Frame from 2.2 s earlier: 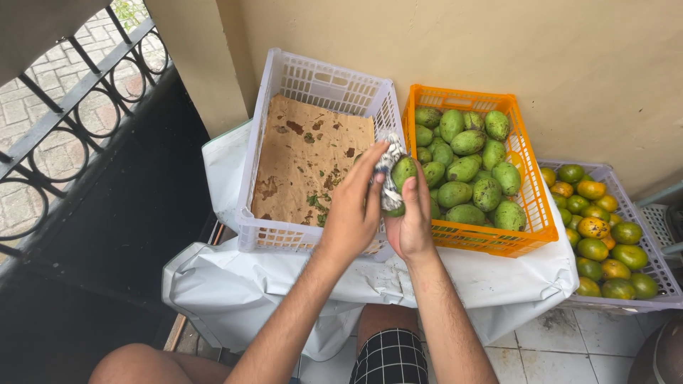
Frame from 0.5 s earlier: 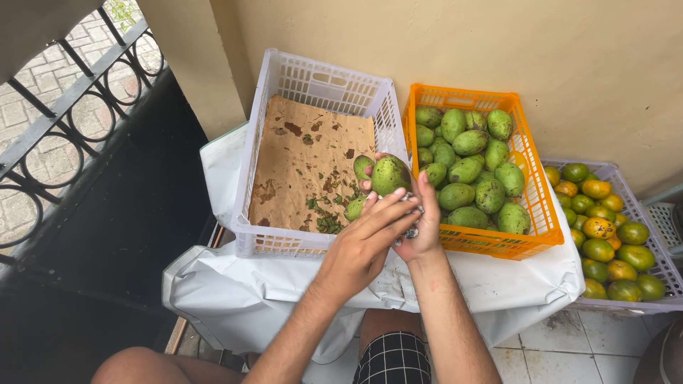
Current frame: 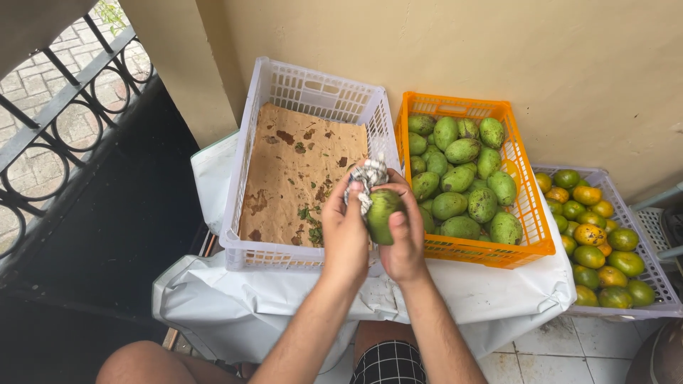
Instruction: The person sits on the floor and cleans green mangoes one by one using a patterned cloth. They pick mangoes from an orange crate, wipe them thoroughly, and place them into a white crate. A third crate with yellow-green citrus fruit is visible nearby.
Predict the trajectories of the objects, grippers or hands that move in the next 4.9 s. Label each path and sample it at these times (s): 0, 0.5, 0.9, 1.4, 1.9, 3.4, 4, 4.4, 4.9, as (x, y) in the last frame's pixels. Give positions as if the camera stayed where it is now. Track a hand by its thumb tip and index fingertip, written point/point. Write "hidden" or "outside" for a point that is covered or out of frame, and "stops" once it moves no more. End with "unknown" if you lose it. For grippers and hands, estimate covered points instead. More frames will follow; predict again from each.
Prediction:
patterned cloth: (368, 179) hidden hidden hidden hidden (324, 215) (373, 185) (372, 194) (366, 193)
green mango: (384, 215) (433, 146) (417, 146) (422, 151) stops
green mango: (350, 218) (350, 218) (350, 218) (345, 199) (359, 198) (347, 195) (340, 196) (312, 206) (300, 203)
left hand: (361, 185)/(365, 164) (295, 204)/(316, 174) (300, 198)/(302, 194) (303, 199)/(295, 201) (302, 199)/(294, 201) (324, 181)/(338, 173) (342, 201)/(341, 171) (331, 215)/(317, 179) (301, 180)/(308, 175)
right hand: (399, 208)/(377, 185) (419, 157)/(439, 133) (413, 152)/(415, 131) (353, 216)/(340, 184) (336, 211)/(354, 178) (330, 211)/(339, 176) (361, 198)/(383, 180) (369, 202)/(380, 182) (368, 201)/(367, 187)

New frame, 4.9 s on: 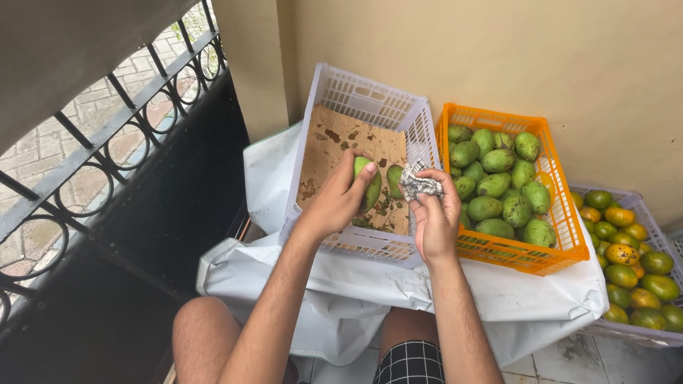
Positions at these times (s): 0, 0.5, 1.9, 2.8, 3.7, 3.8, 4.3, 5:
patterned cloth: (419, 182) (395, 171) (394, 194) (416, 162) (415, 177) (410, 176) (406, 183) (403, 184)
green mango: (367, 181) (369, 175) (376, 180) (382, 182) (380, 184) (378, 187) (378, 187) (384, 185)
left hand: (367, 163)/(369, 163) (376, 171)/(370, 156) (392, 197)/(366, 168) (386, 198)/(378, 165) (383, 207)/(378, 170) (381, 207)/(377, 172) (386, 202)/(378, 174) (389, 205)/(382, 168)
right hand: (420, 190)/(420, 178) (395, 171)/(385, 150) (411, 175)/(397, 170) (420, 164)/(409, 146) (416, 181)/(404, 162) (408, 189)/(391, 176) (395, 196)/(380, 188) (416, 178)/(401, 161)

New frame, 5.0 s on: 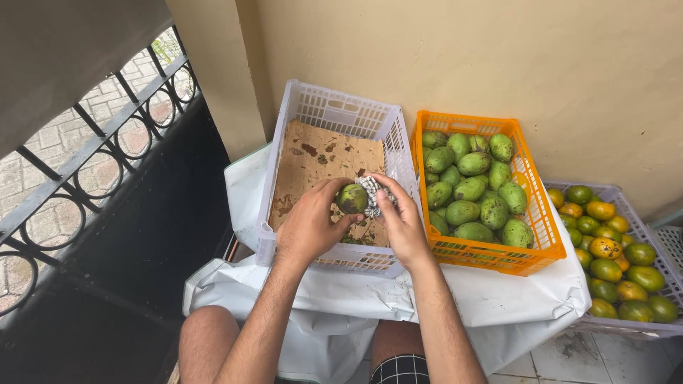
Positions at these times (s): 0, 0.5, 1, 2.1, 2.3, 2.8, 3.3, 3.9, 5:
patterned cloth: (371, 195) (375, 192) (378, 193) (388, 191) (390, 193) (388, 190) (394, 186) (381, 189) (376, 201)
left hand: (359, 218)/(351, 181) (355, 221)/(343, 184) (347, 207)/(353, 173) (358, 216)/(353, 181) (355, 211)/(345, 175) (355, 212)/(348, 181) (351, 191)/(345, 181) (355, 204)/(347, 174) (357, 214)/(356, 181)
right hand: (382, 189)/(369, 173) (379, 193)/(369, 172) (371, 195)/(367, 170) (390, 190)/(382, 173) (392, 192)/(385, 172) (388, 189)/(382, 169) (392, 196)/(388, 167) (388, 195)/(383, 172) (379, 202)/(370, 181)

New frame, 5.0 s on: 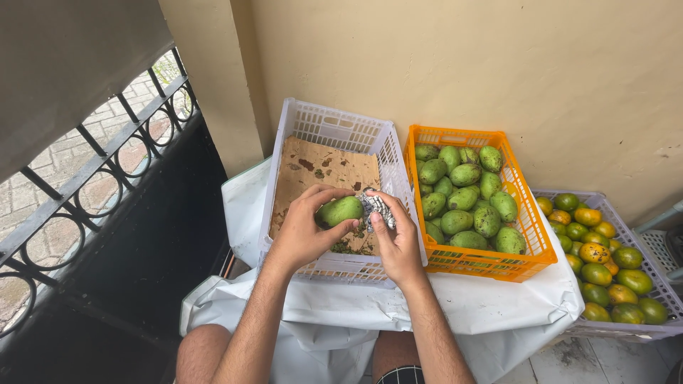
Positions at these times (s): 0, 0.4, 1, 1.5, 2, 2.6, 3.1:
left hand: (356, 221)/(355, 190) (355, 234)/(348, 185) (355, 238)/(348, 188) stops
right hand: (377, 210)/(368, 190) (371, 216)/(360, 194) (387, 205)/(371, 192) (362, 222)/(346, 206) (372, 214)/(357, 202) (373, 213)/(358, 202) (368, 223)/(354, 211)

